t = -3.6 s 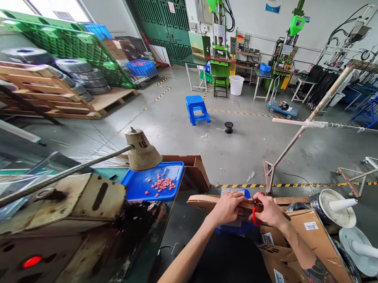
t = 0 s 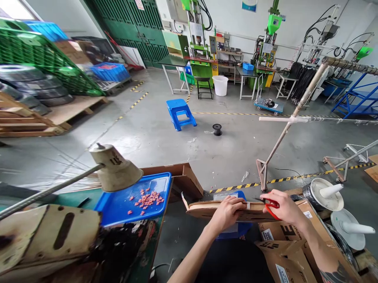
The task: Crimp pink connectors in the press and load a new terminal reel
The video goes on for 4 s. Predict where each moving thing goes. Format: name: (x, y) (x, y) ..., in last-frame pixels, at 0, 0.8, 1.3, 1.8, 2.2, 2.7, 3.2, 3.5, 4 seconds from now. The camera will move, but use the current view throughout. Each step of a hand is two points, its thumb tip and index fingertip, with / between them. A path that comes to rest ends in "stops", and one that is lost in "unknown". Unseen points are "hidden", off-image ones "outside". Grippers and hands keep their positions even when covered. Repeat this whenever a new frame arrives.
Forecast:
red-handled scissors: (269, 204) (261, 215) (261, 217) (253, 206) (255, 202) (255, 194) (261, 198) (265, 201) (266, 216)
left hand: (240, 210)/(247, 210) (235, 213)/(239, 214) (234, 214)/(239, 214) (238, 211)/(241, 210) (238, 212)/(240, 212) (238, 212)/(240, 213) (246, 217)/(251, 203) (248, 217)/(255, 208) (246, 216)/(253, 209)
right hand: (265, 208)/(259, 199) (258, 222)/(259, 215) (257, 220)/(259, 219) (256, 205)/(248, 202) (248, 203)/(248, 197) (248, 197)/(252, 188) (254, 204)/(256, 194) (259, 207)/(260, 198) (258, 219)/(260, 204)

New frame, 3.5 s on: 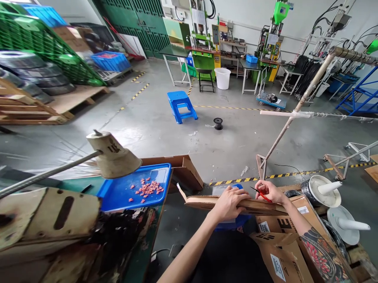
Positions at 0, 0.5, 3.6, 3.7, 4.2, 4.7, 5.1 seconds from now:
round cardboard terminal reel: (236, 206) (235, 204) (227, 210) (227, 209) (224, 212) stops
red-handled scissors: (262, 194) (261, 209) hidden (275, 222) (239, 214) (241, 212) (242, 209)
left hand: (244, 210)/(251, 201) (242, 208)/(249, 201) (217, 206)/(222, 199) (217, 205)/(224, 198) (217, 208)/(229, 204) (219, 207)/(229, 206) (221, 205)/(228, 205)
right hand: (255, 200)/(257, 191) (253, 211)/(256, 197) unknown

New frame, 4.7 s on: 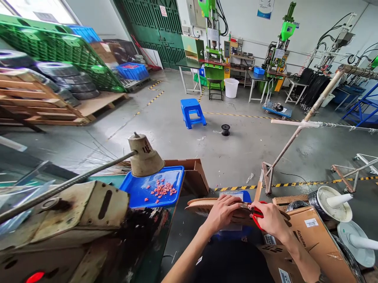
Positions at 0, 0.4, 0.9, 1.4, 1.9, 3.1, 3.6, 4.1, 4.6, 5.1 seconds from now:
red-handled scissors: (255, 215) (256, 212) (264, 207) (264, 214) (259, 212) (253, 196) (251, 200) (254, 188) (251, 193) (253, 188)
left hand: (233, 209)/(242, 208) (235, 207)/(242, 208) (232, 207)/(243, 207) (232, 208)/(243, 208) (231, 207)/(243, 205) (233, 205)/(242, 202) (233, 203)/(242, 200) (243, 200)/(244, 197) (244, 200)/(244, 198) (244, 204)/(243, 202)
right hand: (254, 214)/(247, 209) (255, 212)/(249, 207) (258, 212)/(258, 203) (261, 226)/(264, 215) (255, 219)/(259, 212) (255, 198)/(248, 195) (250, 198)/(245, 199) (247, 191)/(249, 184) (246, 195)/(246, 191) (245, 191)/(247, 184)

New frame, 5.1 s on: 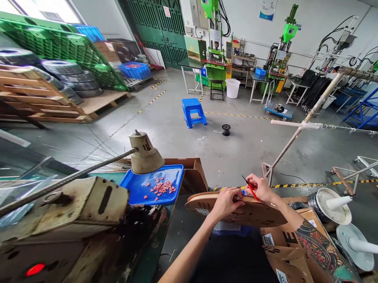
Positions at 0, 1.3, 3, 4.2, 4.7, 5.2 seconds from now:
round cardboard terminal reel: (237, 210) (240, 210) (240, 211) (257, 219) (263, 219) (237, 212)
red-handled scissors: (251, 188) (255, 188) (258, 204) (302, 220) (289, 213) (274, 206)
left hand: (242, 203)/(241, 201) (247, 205)/(248, 195) (243, 206)/(248, 204) (215, 208)/(214, 203) (211, 219)/(211, 214) (214, 209)/(212, 208)
right hand: (244, 190)/(246, 183) (248, 190)/(251, 183) (253, 210)/(256, 199) (298, 218)/(295, 213) unknown

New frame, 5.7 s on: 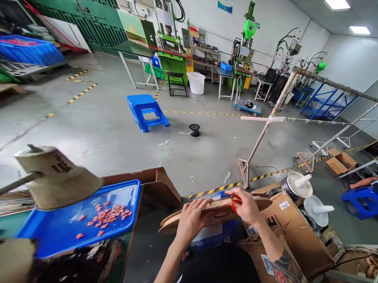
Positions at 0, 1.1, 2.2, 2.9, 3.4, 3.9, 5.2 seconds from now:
round cardboard terminal reel: (216, 213) (233, 217) (172, 244) (230, 212) (242, 202) (241, 205) (238, 177)
red-handled scissors: (235, 202) (228, 180) (111, 213) (111, 213) (111, 213) (111, 213) hidden
brown paper strip: hidden (216, 200) (216, 200) (192, 192) outside outside outside
left hand: (205, 212)/(213, 202) (220, 209)/(219, 212) (201, 220)/(200, 230) (210, 196)/(213, 201) outside outside (259, 99)/(220, 136)
right hand: (230, 200)/(229, 194) (207, 195)/(201, 189) (98, 233)/(105, 227) (253, 207)/(249, 202) (256, 188)/(253, 182) (256, 191)/(254, 185) (284, 181)/(283, 165)

